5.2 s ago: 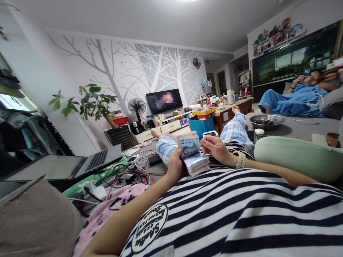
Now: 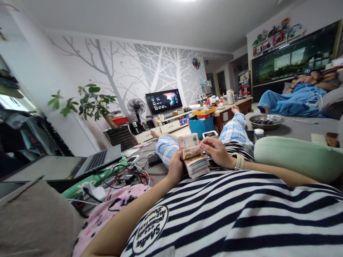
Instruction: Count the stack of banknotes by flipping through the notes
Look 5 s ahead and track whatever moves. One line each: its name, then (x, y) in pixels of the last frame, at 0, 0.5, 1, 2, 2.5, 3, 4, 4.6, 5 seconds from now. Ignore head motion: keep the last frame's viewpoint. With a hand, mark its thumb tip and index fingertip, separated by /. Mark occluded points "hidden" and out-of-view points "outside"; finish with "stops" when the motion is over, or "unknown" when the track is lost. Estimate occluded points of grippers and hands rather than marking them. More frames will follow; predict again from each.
left hand: (182, 156)/(188, 152) (181, 153)/(187, 150) (185, 149)/(189, 147) (183, 155)/(188, 150) (183, 155)/(188, 150) unknown

